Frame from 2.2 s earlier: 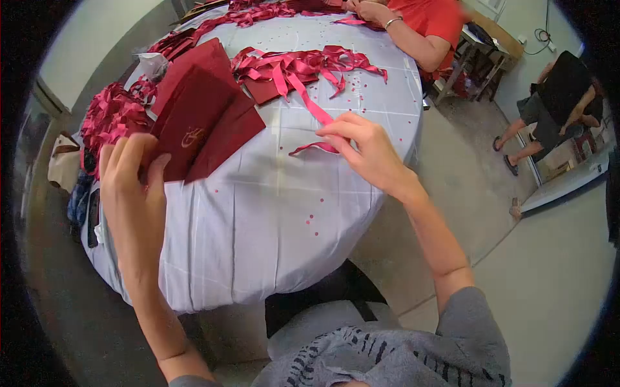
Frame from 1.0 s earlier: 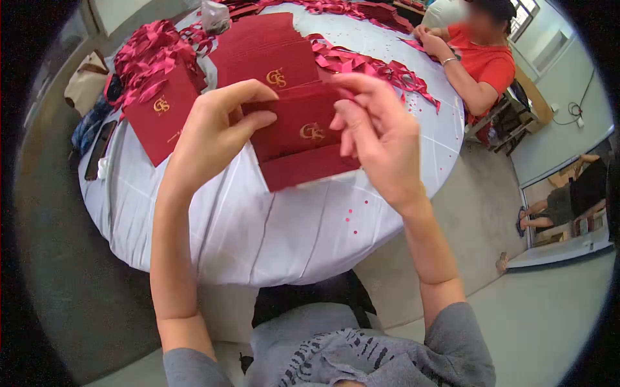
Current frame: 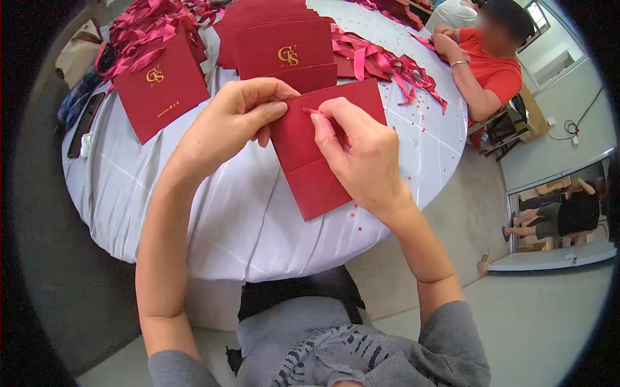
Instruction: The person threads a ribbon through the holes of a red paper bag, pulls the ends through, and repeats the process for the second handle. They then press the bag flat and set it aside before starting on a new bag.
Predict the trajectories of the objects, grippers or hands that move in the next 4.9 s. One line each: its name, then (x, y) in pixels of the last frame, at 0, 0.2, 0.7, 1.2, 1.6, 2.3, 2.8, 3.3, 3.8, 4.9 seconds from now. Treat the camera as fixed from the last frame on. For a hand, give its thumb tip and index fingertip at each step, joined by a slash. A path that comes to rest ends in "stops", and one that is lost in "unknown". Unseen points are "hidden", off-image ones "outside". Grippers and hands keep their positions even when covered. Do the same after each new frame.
red paper bag with gold logo: (320, 150) (321, 147) (326, 149) (326, 150) (327, 139) (362, 142) (359, 144) (366, 147) (347, 142) (359, 156)
pink satin ribbon: (325, 118) (321, 118) (396, 139) (402, 150) (348, 181) (335, 197) (339, 173) (339, 150) (314, 140) (372, 159)
left hand: (288, 107)/(298, 104) (296, 113)/(302, 102) (298, 126)/(304, 112) (295, 125)/(302, 110) (308, 125)/(329, 97) (323, 134)/(331, 104) (320, 135)/(327, 106) (323, 136)/(343, 112) (307, 126)/(319, 104) (342, 113)/(327, 101)
right hand: (318, 120)/(327, 118) (317, 122)/(331, 122) (314, 130)/(326, 131) (313, 122)/(324, 124) (350, 101)/(358, 94) (339, 105)/(339, 106) (325, 72)/(319, 80) (281, 22)/(277, 34) (256, 15)/(251, 24) (397, 189)/(394, 185)

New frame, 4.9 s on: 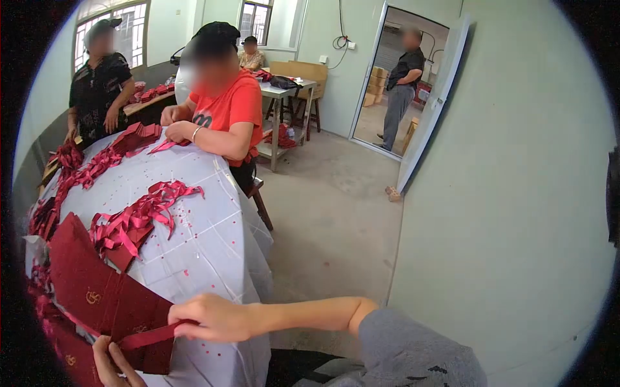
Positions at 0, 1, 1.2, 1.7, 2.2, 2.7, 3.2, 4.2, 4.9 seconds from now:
pink satin ribbon: (150, 337) (181, 310) (186, 305) (184, 338) (151, 350) (132, 343) (130, 347) (139, 349) (98, 313)
left hand: (113, 342)/(108, 337) (123, 337)/(118, 324) (127, 330)/(123, 324) (116, 318)/(113, 303) (112, 312)/(112, 300) (109, 315)/(111, 302) (111, 319)/(111, 305) (119, 320)/(115, 310) (126, 320)/(124, 308)
right hand: (180, 332)/(179, 329) (233, 281)/(232, 276) (237, 267)/(234, 267) (187, 295)/(189, 297) (151, 306)/(148, 312) (137, 315)/(141, 311) (132, 323)/(138, 316) (138, 319)/(145, 317) (138, 316)/(146, 311)

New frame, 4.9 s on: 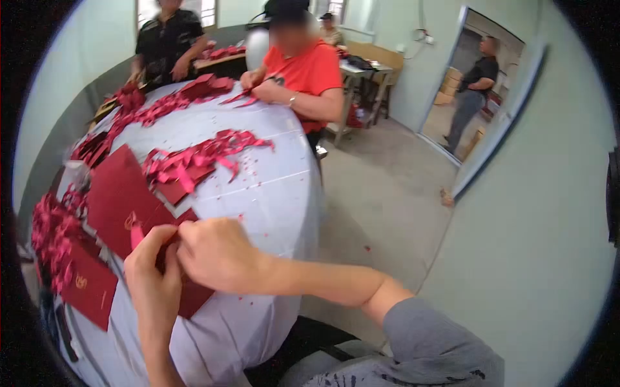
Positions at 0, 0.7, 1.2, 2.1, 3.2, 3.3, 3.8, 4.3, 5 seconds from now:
red paper bag with gold logo: (189, 276) (192, 279) (197, 279) (203, 281) (207, 262) (199, 263) (190, 264) (192, 266) (172, 273)
pink satin ribbon: (138, 235) (183, 284) (182, 245) (183, 273) (207, 263) (194, 249) (178, 236) (176, 231) (170, 272)
left hand: (169, 247)/(171, 234) (170, 248)/(172, 235) (176, 252)/(179, 230) (174, 259)/(161, 227) (180, 256)/(176, 242) (178, 257)/(172, 246) (177, 256)/(170, 249) (180, 257)/(170, 245) (130, 260)/(135, 268)
right hand: (182, 246)/(192, 244) (188, 246)/(198, 240) (192, 245)/(199, 230) (197, 235)/(196, 228) (158, 214)/(162, 215) (154, 186)/(156, 194) (168, 226)/(166, 237) (168, 218)/(167, 228) (160, 223)/(162, 224)

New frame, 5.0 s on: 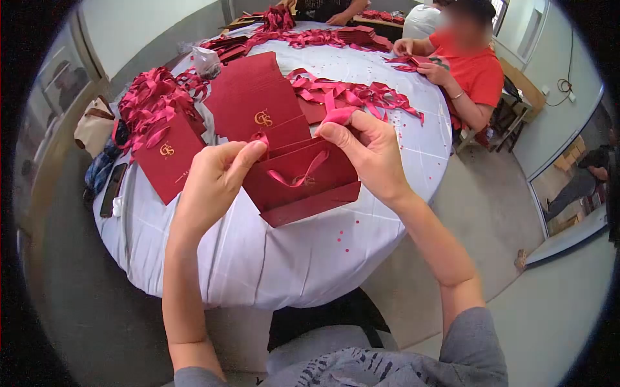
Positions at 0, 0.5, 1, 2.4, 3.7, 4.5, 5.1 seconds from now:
red paper bag with gold logo: (302, 182) (309, 208) (308, 232) (311, 248) (274, 215) (307, 197) (303, 202)
pink satin ribbon: (295, 180) (302, 172) (293, 192) (273, 187) (307, 179) (282, 150) (283, 174)
left hand: (259, 148)/(255, 159) (266, 130)/(261, 143) (258, 156)/(257, 168) (336, 266)/(325, 214) (259, 256)/(241, 224) (272, 184)/(285, 158) (271, 213)/(279, 201)
right hand: (324, 128)/(321, 130) (327, 145)/(327, 143) (317, 167)/(320, 173) (296, 164)/(309, 148) (349, 209)/(345, 188) (337, 178)/(321, 159) (325, 200)/(325, 185)

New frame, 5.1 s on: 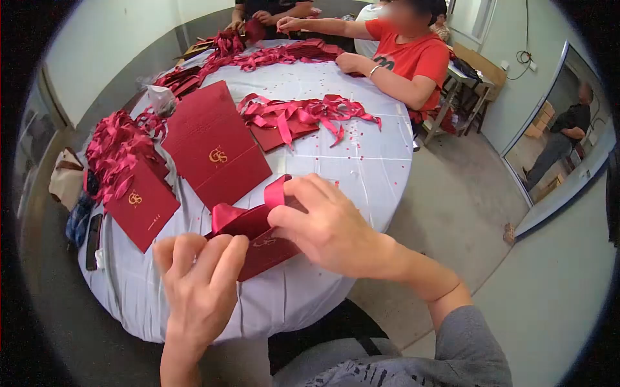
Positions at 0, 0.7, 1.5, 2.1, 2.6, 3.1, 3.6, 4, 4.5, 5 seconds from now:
red paper bag with gold logo: (260, 242) (260, 228) (254, 210) (246, 223) (247, 225) (245, 222) (249, 187) (264, 186) (270, 198) (263, 226)
pink satin ribbon: (242, 211) (239, 190) (234, 163) (223, 178) (225, 179) (225, 180) (223, 170) (226, 161) (253, 161) (235, 180)
pink satin ribbon: hidden hidden (281, 152) (248, 199) (253, 206) (250, 211) (292, 205) (310, 212) (321, 203) (297, 265)
left hand: (231, 256)/(236, 245) (206, 239)/(207, 229) (210, 210)/(211, 197) (212, 211)/(218, 198) (212, 212)/(218, 199) (217, 216)/(219, 204) (212, 221)/(210, 208) (212, 221)/(211, 207) (208, 225)/(210, 211) (230, 228)/(222, 215)
right hand: (282, 234)/(278, 221) (313, 195)/(294, 167) (266, 139)/(262, 130) (234, 205)/(233, 198) (239, 208)/(240, 200) (236, 211)/(236, 206) (226, 230)/(217, 216) (223, 229)/(222, 215) (230, 223)/(232, 207) (243, 203)/(251, 208)

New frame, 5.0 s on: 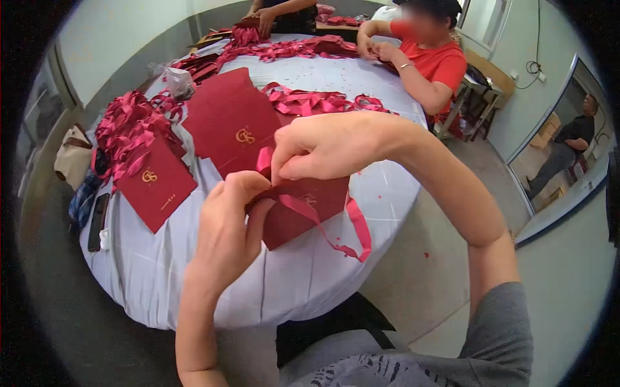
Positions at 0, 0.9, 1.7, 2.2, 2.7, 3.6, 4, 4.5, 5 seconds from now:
red paper bag with gold logo: (302, 201) (315, 197) (313, 183) (315, 193) (333, 187) (319, 203) (318, 208) (328, 214) (337, 189)
pink satin ribbon: (265, 160) (343, 156) (295, 159) (304, 159) (343, 146) (331, 142) (329, 143) (345, 146) (346, 142)
pink satin ribbon: (334, 242) (299, 226) (289, 211) (319, 215) (346, 198) (318, 209) (313, 210) (328, 216) (367, 197)
left hand: (266, 203)/(262, 188) (288, 214)/(278, 201) (283, 208)/(286, 185) (280, 204)/(285, 191) (300, 186)/(307, 165) (306, 171)/(314, 160) (310, 171)/(317, 161) (328, 180)/(326, 165) (330, 184)/(336, 162)
right hand: (285, 176)/(290, 183) (239, 121)/(244, 129) (298, 224)/(304, 210) (344, 230)/(341, 216) (415, 206)/(415, 199) (353, 180)/(346, 182) (339, 186)/(342, 190) (347, 188)/(349, 191) (352, 179)/(355, 179)

